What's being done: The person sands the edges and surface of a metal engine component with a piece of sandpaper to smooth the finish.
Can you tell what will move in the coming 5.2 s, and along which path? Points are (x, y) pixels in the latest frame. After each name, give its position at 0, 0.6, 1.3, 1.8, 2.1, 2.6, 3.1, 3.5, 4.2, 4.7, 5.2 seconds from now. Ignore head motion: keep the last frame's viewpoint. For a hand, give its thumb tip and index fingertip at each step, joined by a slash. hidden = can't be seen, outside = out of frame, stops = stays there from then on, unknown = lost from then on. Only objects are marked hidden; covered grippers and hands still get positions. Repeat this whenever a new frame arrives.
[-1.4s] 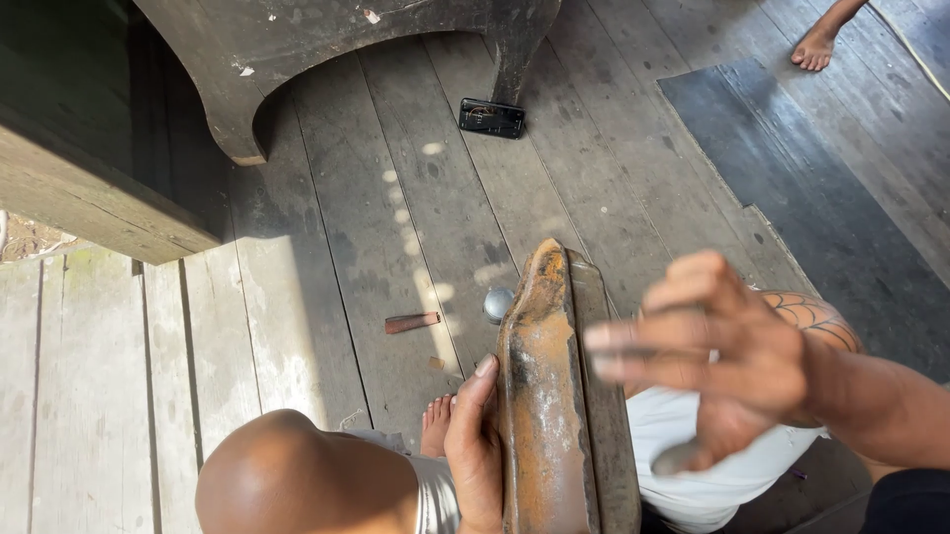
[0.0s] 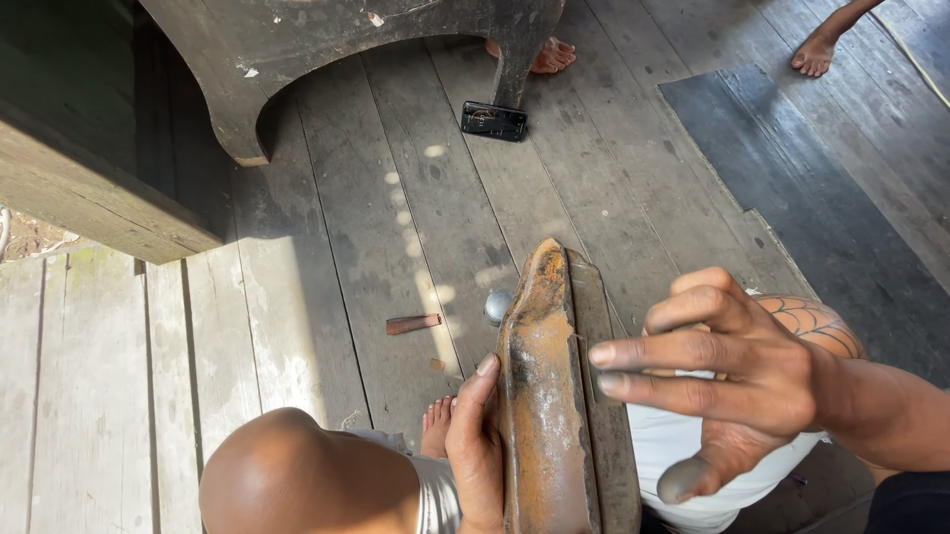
small piece of sandpaper: (600, 372) (600, 353) (601, 359) (611, 405) (608, 391) (602, 357) (597, 326) (588, 290) hidden hidden hidden
left hand: (475, 377)/(494, 387) (471, 387)/(489, 387) (476, 381)/(499, 396) (474, 378)/(507, 404) (475, 381)/(504, 402) (476, 382)/(488, 399) (476, 382)/(502, 402) (479, 384)/(503, 390) (472, 384)/(496, 388) (473, 384)/(484, 405) (478, 381)/(495, 406)
right hand: (662, 498)/(612, 383) (655, 475)/(607, 365) (666, 483)/(604, 376) outside/(614, 421) (678, 529)/(613, 406) (656, 480)/(605, 384) (658, 455)/(599, 347) (650, 407)/(594, 311) (657, 499)/(621, 498) (669, 513)/(608, 418) (646, 431)/(592, 337)

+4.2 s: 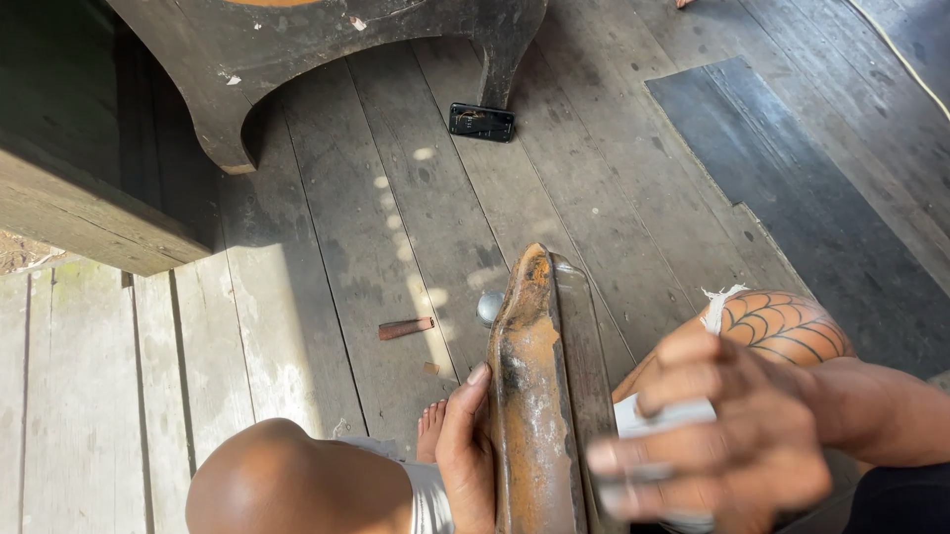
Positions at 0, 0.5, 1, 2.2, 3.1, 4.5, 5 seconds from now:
rusty metal engine component: (546, 402) (549, 402) (547, 403) (568, 402) (559, 402) stops
left hand: (465, 387)/(489, 390) (466, 386)/(476, 407) (470, 383)/(487, 408) (485, 383)/(505, 383) (478, 387)/(502, 375) (470, 385)/(474, 409) (483, 389)/(512, 381)
right hand: (645, 496)/(611, 496) (657, 510)/(597, 416) (634, 428)/(579, 337) (666, 466)/(607, 376) (679, 502)/(601, 383) (699, 519)/(610, 455) (702, 533)/(608, 461)

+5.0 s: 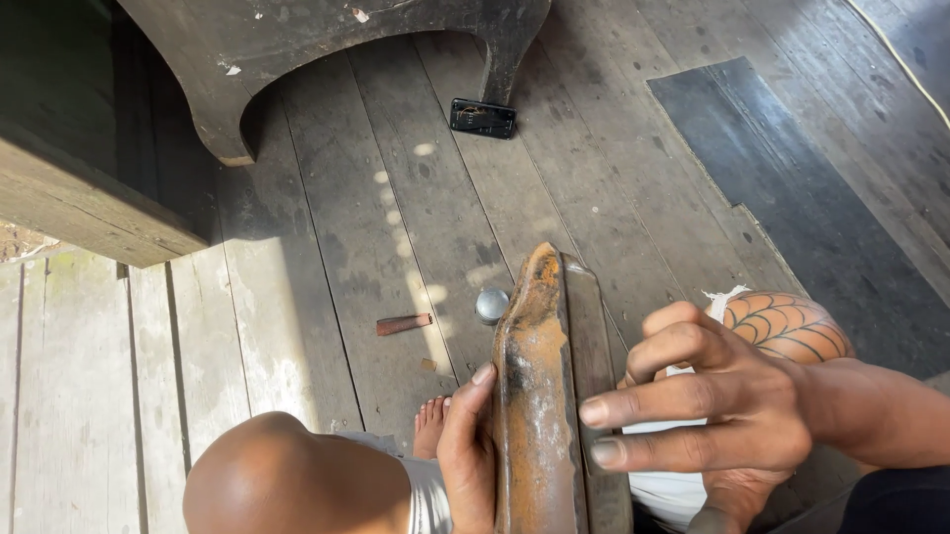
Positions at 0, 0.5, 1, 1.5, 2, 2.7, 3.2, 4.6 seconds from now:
small piece of sandpaper: (598, 435) (592, 420) (582, 352) (572, 283) (561, 252) (561, 347) (581, 267) (588, 259)
left hand: (480, 384)/(509, 375) (481, 385)/(510, 369) (479, 384)/(512, 375) (463, 391)/(488, 394) (466, 383)/(491, 402) (457, 381)/(473, 399) (472, 404)/(494, 387) (470, 391)/(483, 406)
right hand: (704, 531)/(608, 457) (688, 529)/(600, 442) (667, 475)/(579, 379) (666, 410)/(577, 296) (651, 364)/(569, 262) (678, 488)/(568, 360) (680, 413)/(593, 278) (661, 410)/(593, 280)

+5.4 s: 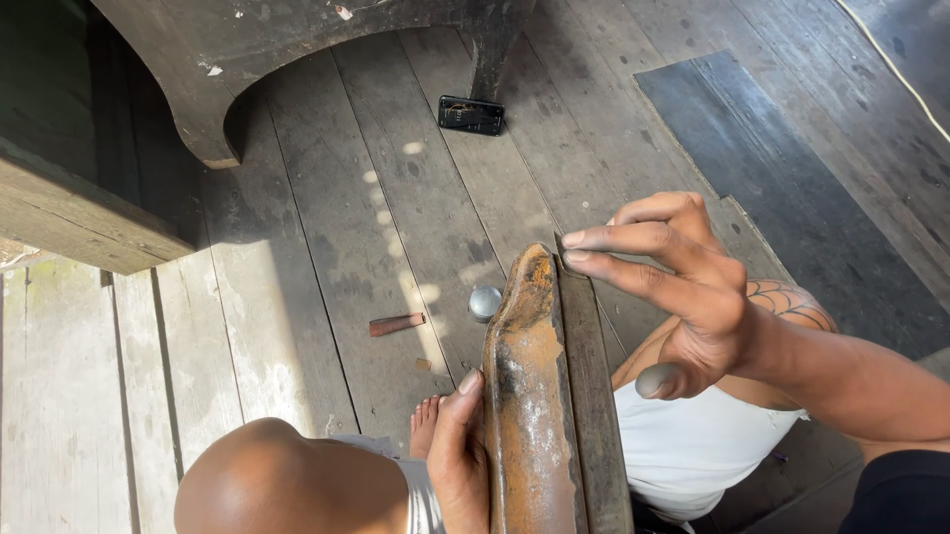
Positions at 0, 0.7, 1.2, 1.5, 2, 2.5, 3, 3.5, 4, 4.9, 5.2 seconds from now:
small piece of sandpaper: (566, 251) (582, 367) (573, 277) (576, 379) (580, 316) (584, 255) (568, 268) (569, 320) (571, 374) (578, 424) hidden
left hand: (458, 390)/(476, 423) (456, 391)/(471, 425) (460, 387)/(473, 419) (453, 387)/(480, 387) (457, 389)/(476, 384) (468, 401)/(495, 383) (460, 389)/(473, 410) (452, 386)/(462, 411) (451, 381)/(472, 396) (448, 386)/(465, 370) (456, 389)/(471, 384)
right hand: (646, 392)/(576, 267) (693, 524)/(584, 379) (657, 419)/(576, 295) (697, 529)/(578, 393) (687, 507)/(572, 362) (663, 419)/(596, 271) (651, 425)/(567, 287) (686, 490)/(570, 352) (706, 526)/(571, 395) outside/(584, 445) (648, 418)/(547, 300)

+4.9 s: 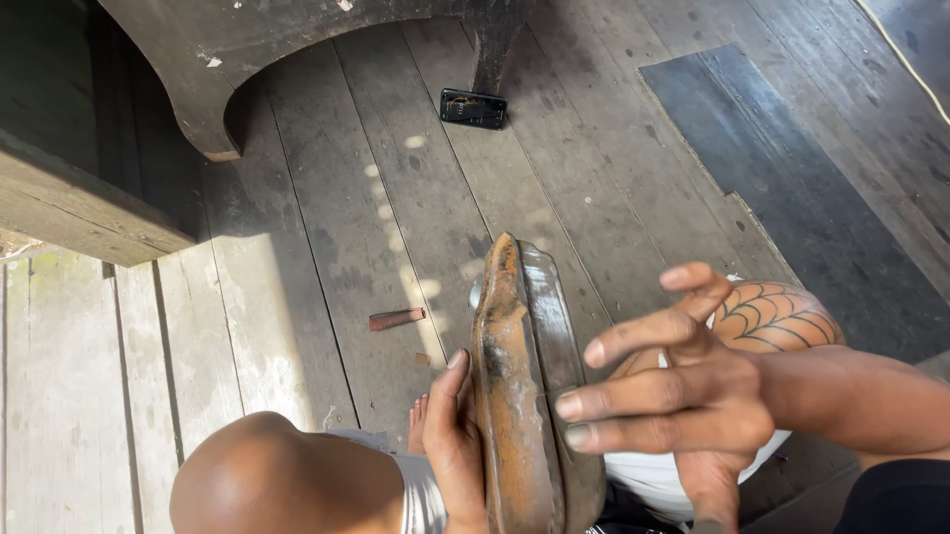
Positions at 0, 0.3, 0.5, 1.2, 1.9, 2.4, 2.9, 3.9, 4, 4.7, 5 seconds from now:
rusty metal engine component: (531, 390) (532, 392) (539, 397) (562, 394) (561, 396) (556, 398) (562, 392) (542, 391) (534, 389) (537, 392) (549, 400)
small piece of sandpaper: (573, 423) hidden hidden hidden hidden hidden (557, 259) (573, 408) (575, 425) hidden hidden
left hand: (446, 381)/(463, 365) (454, 384)/(469, 379) (454, 387)/(472, 383) (476, 391)/(499, 367) (476, 388)/(494, 370) (476, 393)/(509, 364) (473, 386)/(495, 362) (466, 384)/(484, 358) (467, 369)/(525, 320) (455, 382)/(479, 366) (469, 394)/(485, 373)
right hand: outside/(580, 443) (645, 416)/(543, 295) (715, 520)/(570, 389) (710, 475)/(578, 375) (699, 463)/(576, 370) (660, 425)/(559, 323) (648, 393)/(558, 276) (662, 480)/(552, 354) (719, 524)/(582, 444) (623, 426)/(538, 326) (692, 516)/(574, 396)

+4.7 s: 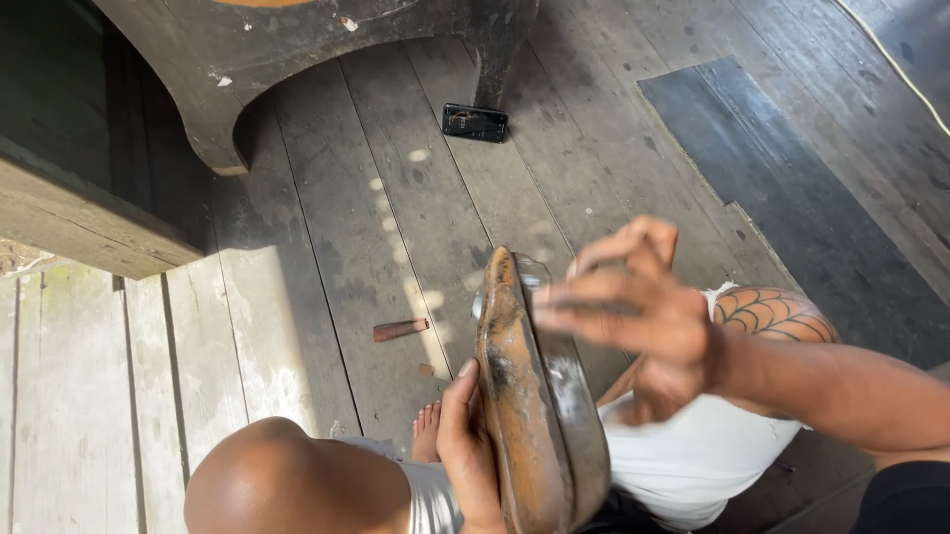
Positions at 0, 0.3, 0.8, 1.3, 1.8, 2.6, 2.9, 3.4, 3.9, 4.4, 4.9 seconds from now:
rusty metal engine component: (539, 398) (551, 405) (563, 402) (553, 406) (514, 388) (507, 388) (516, 395) (522, 389) (528, 395) (535, 396) (519, 400)
small piece of sandpaper: hidden hidden hidden (566, 278) hidden hidden hidden hidden (590, 427) hidden hidden
left hand: (458, 385)/(482, 371) (472, 398)/(488, 377) (480, 388)/(510, 371) (504, 408)/(493, 382) (450, 397)/(466, 374) (450, 414)/(454, 385) (443, 414)/(458, 390) (455, 409)/(471, 385) (454, 399)/(472, 383) (490, 421)/(476, 394) (446, 415)/(462, 395)
right hand: (622, 426)/(541, 329) (688, 513)/(576, 397) (651, 394)/(570, 310) (648, 397)/(567, 300) (639, 470)/(546, 343) (610, 411)/(550, 316) (685, 407)/(564, 318) (692, 506)/(563, 365) (768, 528)/(595, 445) (741, 517)/(586, 429) (578, 394)/(545, 339)

